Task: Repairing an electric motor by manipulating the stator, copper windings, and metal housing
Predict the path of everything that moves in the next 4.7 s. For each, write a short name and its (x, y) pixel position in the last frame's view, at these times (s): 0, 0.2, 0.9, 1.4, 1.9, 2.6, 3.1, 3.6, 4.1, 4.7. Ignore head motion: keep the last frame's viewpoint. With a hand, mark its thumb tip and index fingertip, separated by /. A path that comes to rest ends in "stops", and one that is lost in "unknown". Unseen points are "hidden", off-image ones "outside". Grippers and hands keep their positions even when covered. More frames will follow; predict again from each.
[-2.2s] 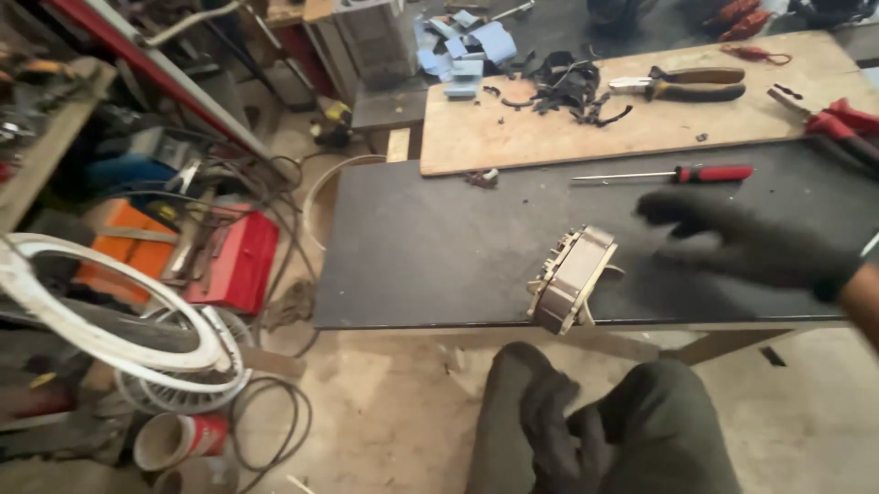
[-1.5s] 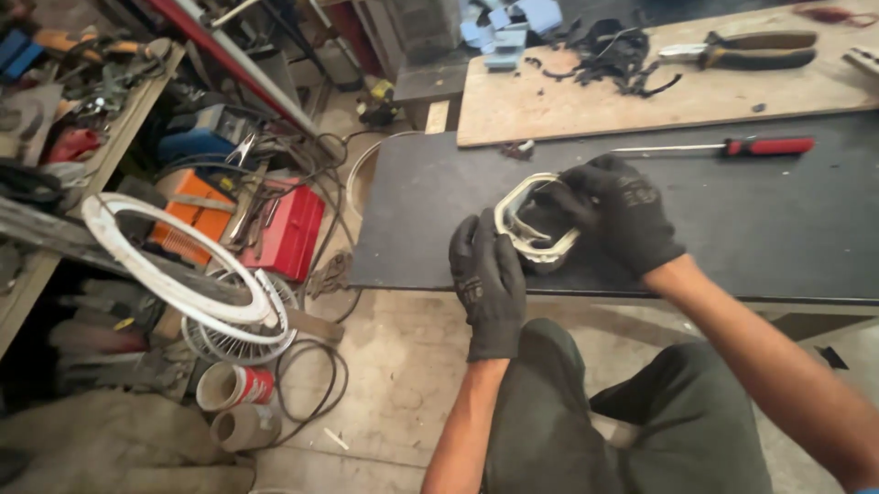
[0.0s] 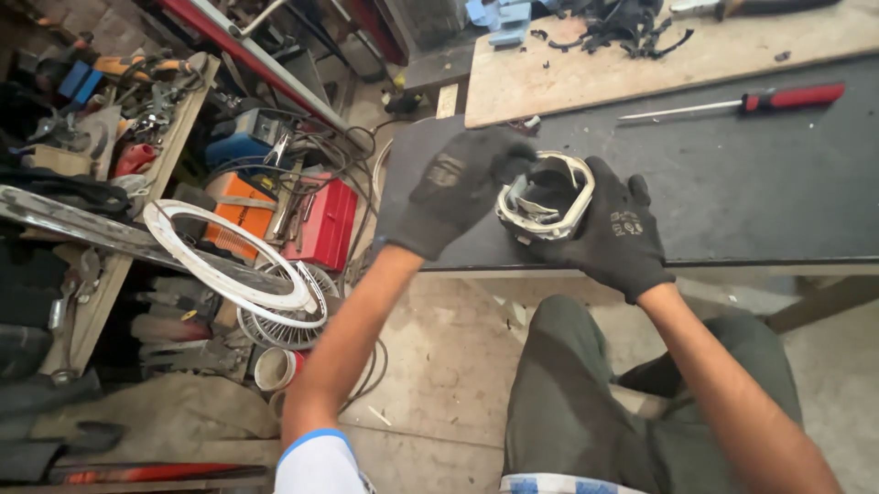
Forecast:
laminated steel stator core: (544, 203) (546, 208) (539, 215) (534, 219) (534, 217) (529, 212) (528, 211) (600, 254) outside outside
plain cream plastic end frame: (545, 193) (547, 200) (540, 208) (535, 211) (534, 209) (530, 203) (528, 203) (587, 247) outside outside
left hand: (532, 162)/(535, 166) (565, 170)/(572, 149) (556, 180)/(561, 143) (551, 188)/(558, 156) (554, 181)/(558, 157) (557, 174)/(565, 151) (554, 174)/(569, 140) (598, 285)/(578, 204) outside/(616, 477) outside
right hand: (514, 252)/(568, 177) (516, 253)/(573, 174) (521, 258)/(562, 193) (515, 262)/(559, 193) (515, 258)/(567, 177) (517, 258)/(571, 173) (514, 261)/(569, 171) (575, 307)/(628, 226) outside/(643, 461) outside

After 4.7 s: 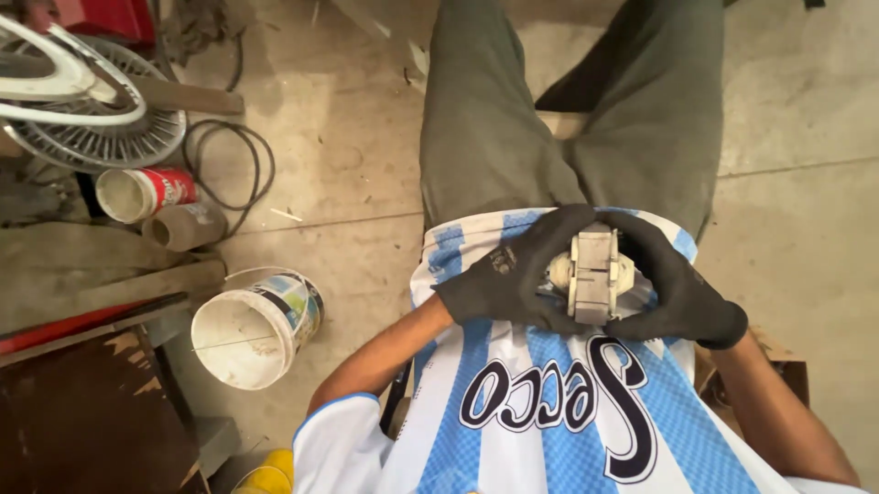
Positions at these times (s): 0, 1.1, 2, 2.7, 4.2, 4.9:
laminated steel stator core: (593, 276) (695, 132) (740, 145) (736, 135) stops
plain cream plastic end frame: (570, 276) (674, 124) (728, 126) (731, 111) (734, 113) (725, 116)
cream plastic end frame with terminals: (617, 276) (725, 135) (766, 153) hidden hidden hidden
left hand: (576, 331)/(572, 201) (639, 165)/(650, 125) (705, 153)/(693, 167) (722, 102)/(707, 120) (713, 133)/(689, 145) (697, 123)/(679, 137)
right hand: (617, 334)/(611, 217) (696, 191)/(753, 76) (741, 148)/(753, 135) (754, 118)/(724, 150) (782, 100)/(747, 147) (782, 103)/(746, 148)

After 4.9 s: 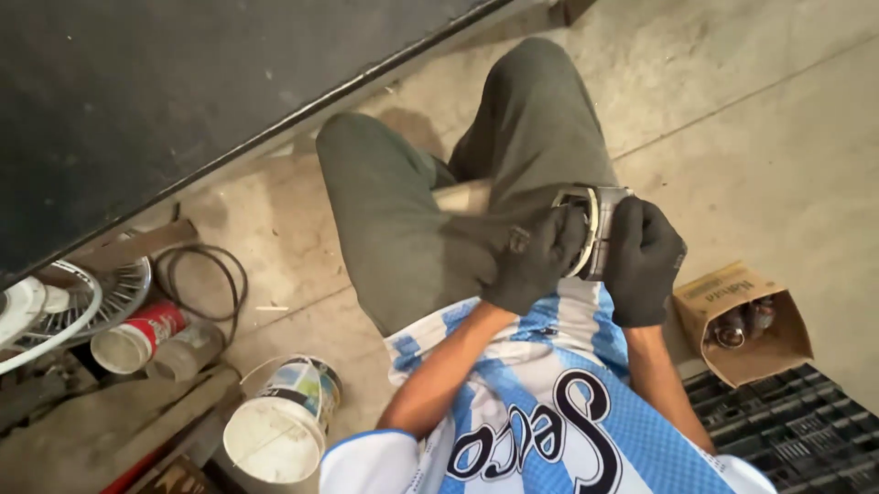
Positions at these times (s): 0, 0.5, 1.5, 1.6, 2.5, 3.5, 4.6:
laminated steel stator core: (607, 233) (603, 228) (580, 249) (583, 237) (590, 238) (570, 236) (553, 231)
plain cream plastic end frame: (584, 233) (548, 224) (138, 44) stops
cream plastic end frame with terminals: hidden hidden (604, 218) (607, 213) (615, 239) (591, 244) (589, 236)
left hand: (571, 226)/(563, 236) (529, 202)/(527, 215) (503, 271)/(512, 215) (588, 283)/(569, 218) (580, 278)/(561, 271) (565, 267)/(563, 228) (539, 232)/(545, 248)
right hand: (630, 204)/(618, 243) (660, 194)/(645, 240) (603, 232)/(591, 229) (606, 224)/(594, 222) (590, 266)/(596, 225) (574, 284)/(600, 251) (566, 277)/(577, 272)

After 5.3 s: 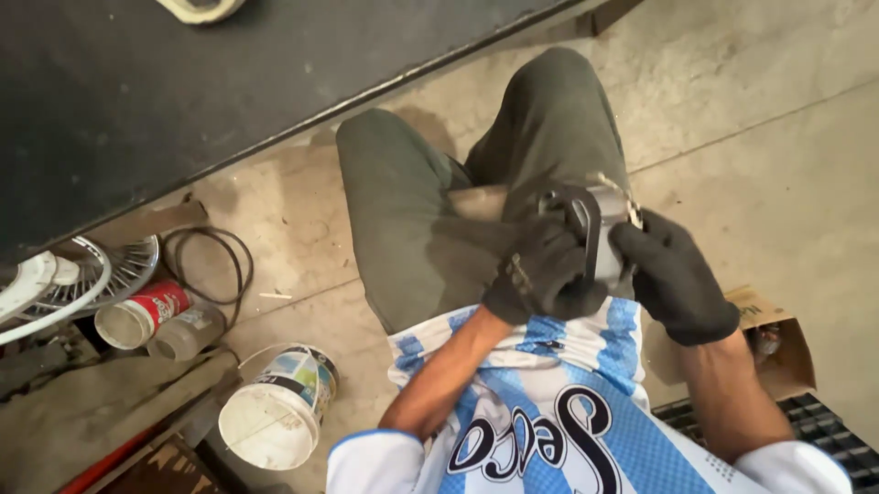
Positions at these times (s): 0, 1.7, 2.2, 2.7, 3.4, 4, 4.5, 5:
laminated steel stator core: (593, 236) (560, 238) (527, 239) (504, 234) (613, 211) (546, 202) (557, 210) (545, 208)
cream plastic end frame with terminals: (625, 206) (684, 227) hidden hidden hidden hidden hidden hidden
left hand: (581, 251)/(563, 258) (527, 216)/(544, 191) (506, 254)/(508, 234) (530, 263)/(519, 258) (617, 272)/(616, 252) (578, 232)/(568, 224) (522, 231)/(531, 211) (553, 188)/(532, 187)
right hand: (611, 227)/(607, 243) (646, 278)/(659, 243) unknown

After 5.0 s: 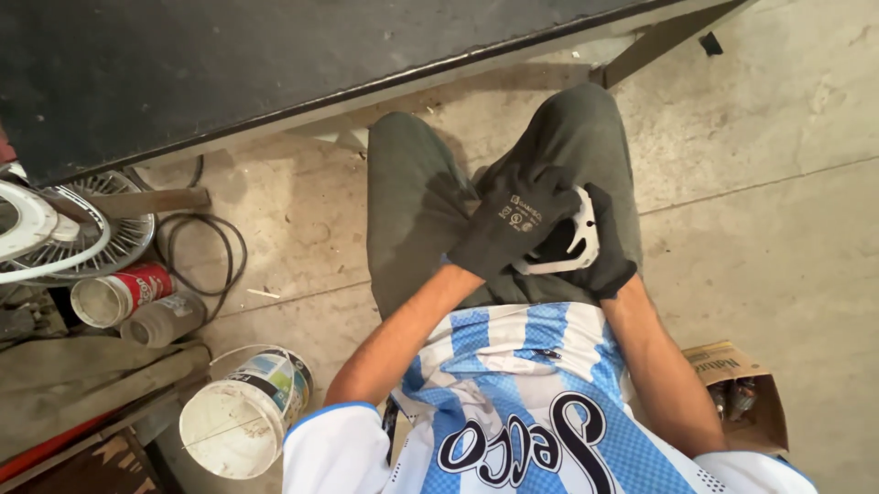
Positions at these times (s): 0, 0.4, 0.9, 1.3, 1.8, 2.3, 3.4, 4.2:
laminated steel stator core: (560, 231) (548, 235) (539, 232) (536, 237) (536, 230) (545, 221) (541, 229) (540, 231)
left hand: (579, 206)/(559, 203) (557, 206)/(563, 199) (524, 212)/(530, 183) (551, 171)/(536, 117) (571, 175)/(558, 147) (543, 161)/(481, 101) (531, 211)/(527, 185) (536, 227)/(532, 198)
right hand: (606, 214)/(575, 199) (549, 223)/(560, 177) (575, 184)/(555, 201) (574, 181)/(536, 190) (580, 186)/(534, 194) (597, 178)/(559, 189) (586, 183)/(551, 198) (583, 185)/(548, 195)

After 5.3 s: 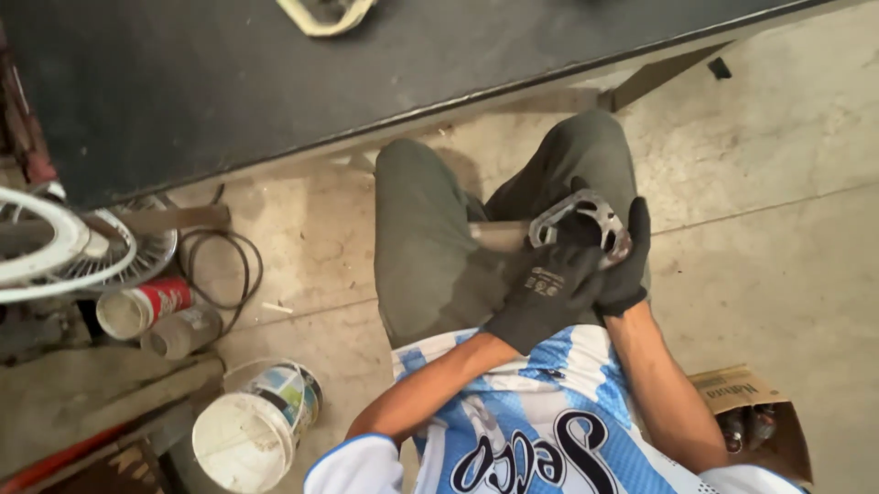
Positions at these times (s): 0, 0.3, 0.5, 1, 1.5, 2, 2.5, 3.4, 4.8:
laminated steel stator core: (580, 231) (571, 234) (567, 236) (565, 233) (566, 233) (560, 222) (558, 226) (569, 230) (558, 238)
pale insulation paper piece: hidden hidden hidden hidden hidden (545, 211) (538, 217) outside hidden
left hand: (614, 291)/(599, 262) (589, 267)/(580, 263) (585, 264)/(578, 260) (577, 269)/(571, 263) (572, 273)/(577, 242) (572, 253)/(550, 249) (555, 258)/(553, 232) outside (550, 211)/(535, 209)
right hand: (635, 202)/(570, 185) (628, 211)/(579, 196) (616, 226)/(598, 223) (587, 233)/(593, 220) (622, 233)/(599, 225) (585, 237)/(565, 237) (551, 243)/(548, 227) (590, 218)/(569, 189) (605, 196)/(560, 201)

